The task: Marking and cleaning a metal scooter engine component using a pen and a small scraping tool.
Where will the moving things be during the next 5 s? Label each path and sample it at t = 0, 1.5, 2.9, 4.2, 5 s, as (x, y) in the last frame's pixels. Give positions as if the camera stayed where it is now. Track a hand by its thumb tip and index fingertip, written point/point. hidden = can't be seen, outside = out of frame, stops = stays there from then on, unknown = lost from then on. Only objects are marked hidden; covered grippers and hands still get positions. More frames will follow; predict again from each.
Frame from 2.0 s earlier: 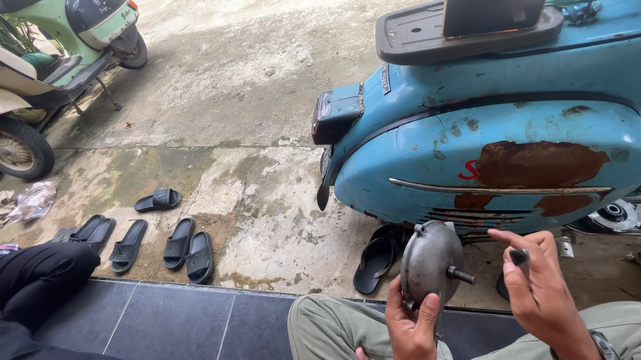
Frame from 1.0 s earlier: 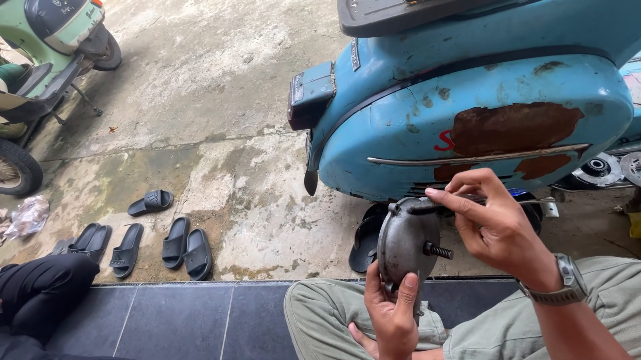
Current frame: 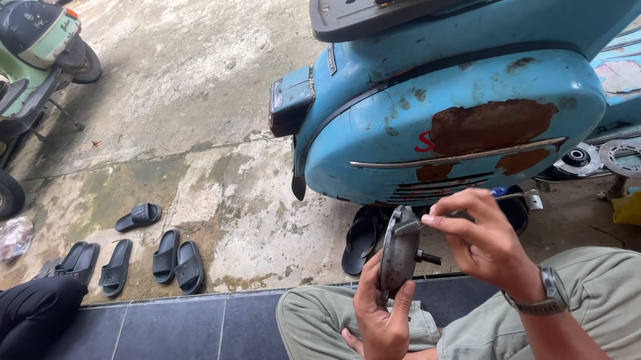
round grey metal engine cover: (401, 252) (413, 254) (397, 255) (383, 244) (387, 244)
small blue-handled cleaning brush: (453, 210) (456, 201) (465, 205) (451, 216) (444, 220)
left hand: (410, 281)/(394, 257) (420, 281)/(405, 252) (399, 288)/(385, 260) (370, 280)/(352, 255) (372, 279)/(355, 254)
right hand: (447, 218)/(430, 214) (447, 222)/(425, 228) (452, 217)/(436, 211) (438, 226)/(421, 225) (438, 226)/(420, 225)

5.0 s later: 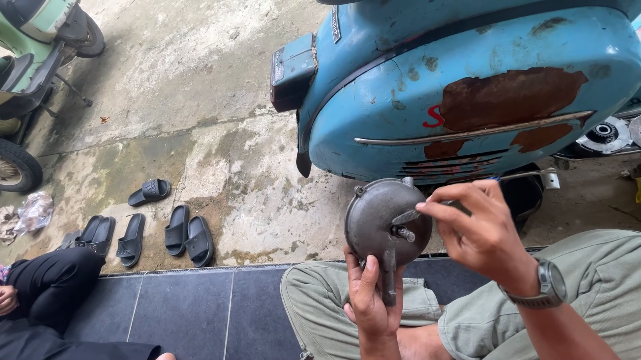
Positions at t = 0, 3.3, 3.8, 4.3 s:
round grey metal engine cover: (389, 224) (389, 248) stops
small blue-handled cleaning brush: (448, 201) (427, 216) (435, 204) (427, 216)
left hand: (372, 259)/(357, 233) (364, 260)/(383, 236) (354, 307)/(365, 256) (354, 291)/(372, 254)
right hand: (442, 207)/(423, 206) (424, 221)/(405, 216) (426, 216)/(413, 213) (424, 222)/(408, 221)

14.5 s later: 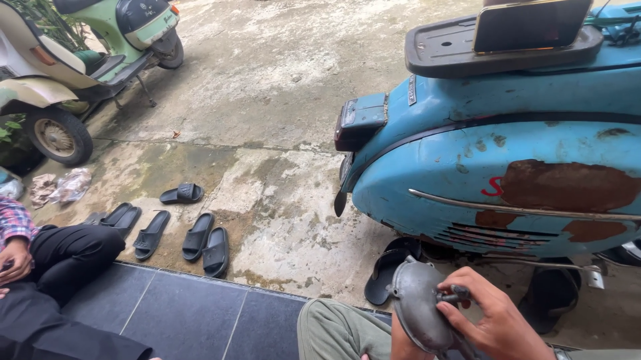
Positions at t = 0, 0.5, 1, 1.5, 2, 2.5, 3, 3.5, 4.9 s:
round grey metal engine cover: (426, 306) (432, 304) (433, 294) (437, 287) (427, 286) (424, 287) (420, 286) (423, 287) (430, 287)
small blue-handled cleaning brush: (460, 292) (470, 298) (473, 293) (473, 291) (461, 287) (457, 289) (465, 287) (472, 286) (486, 278)
right hand: (444, 306)/(441, 291) (445, 304)/(446, 293) (447, 298)/(453, 288) (447, 292)/(457, 282) (442, 295)/(448, 285) (439, 295)/(447, 288) (447, 298)/(442, 276) (473, 287)/(453, 257) (488, 286)/(479, 272)

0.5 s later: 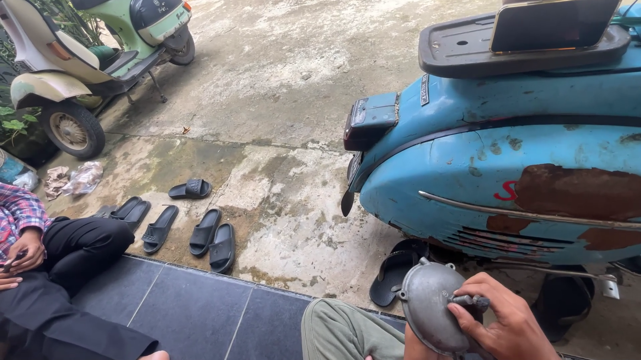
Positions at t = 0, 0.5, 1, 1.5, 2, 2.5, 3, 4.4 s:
round grey metal engine cover: (440, 307) (440, 297) (445, 290) (435, 288) (432, 290) (427, 289) (430, 289) (438, 290)
small blue-handled cleaning brush: (479, 302) (482, 297) (482, 295) (469, 291) (466, 292) (473, 290) (481, 290) (496, 283)
right hand: (453, 308)/(454, 296) (455, 302)/(461, 291) (455, 295)/(466, 285) (450, 298)/(457, 289) (447, 298)/(455, 291) (455, 301)/(450, 279) (482, 291)/(462, 260) (497, 291)/(489, 276)

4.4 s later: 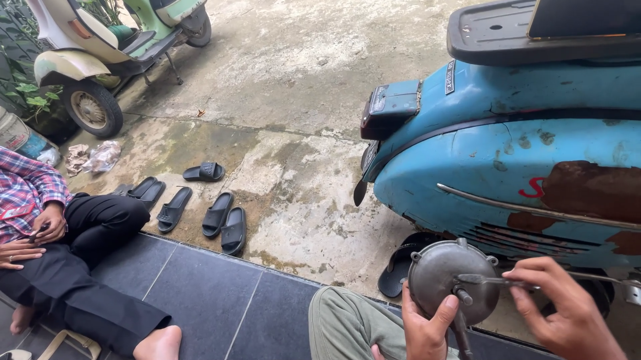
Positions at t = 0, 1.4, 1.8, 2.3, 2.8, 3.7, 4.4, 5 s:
round grey metal engine cover: (453, 285) (460, 289) (458, 278) (460, 278) (467, 286) (454, 283) stops
small blue-handled cleaning brush: (515, 282) (535, 272) (542, 271) (552, 268) (535, 277) (526, 277) (531, 271) (538, 271)
left hand: (451, 297)/(422, 271) (441, 303)/(421, 275) (448, 307)/(428, 269) (439, 299)/(427, 275) (438, 301)/(421, 278) (434, 307)/(414, 277) (428, 306)/(410, 276) (428, 307)/(408, 277)
right hand: (516, 290)/(508, 275) (529, 285)/(517, 269) (537, 284)/(524, 268) (543, 281)/(531, 266) (541, 283)/(526, 268) (531, 283)/(516, 271) stops

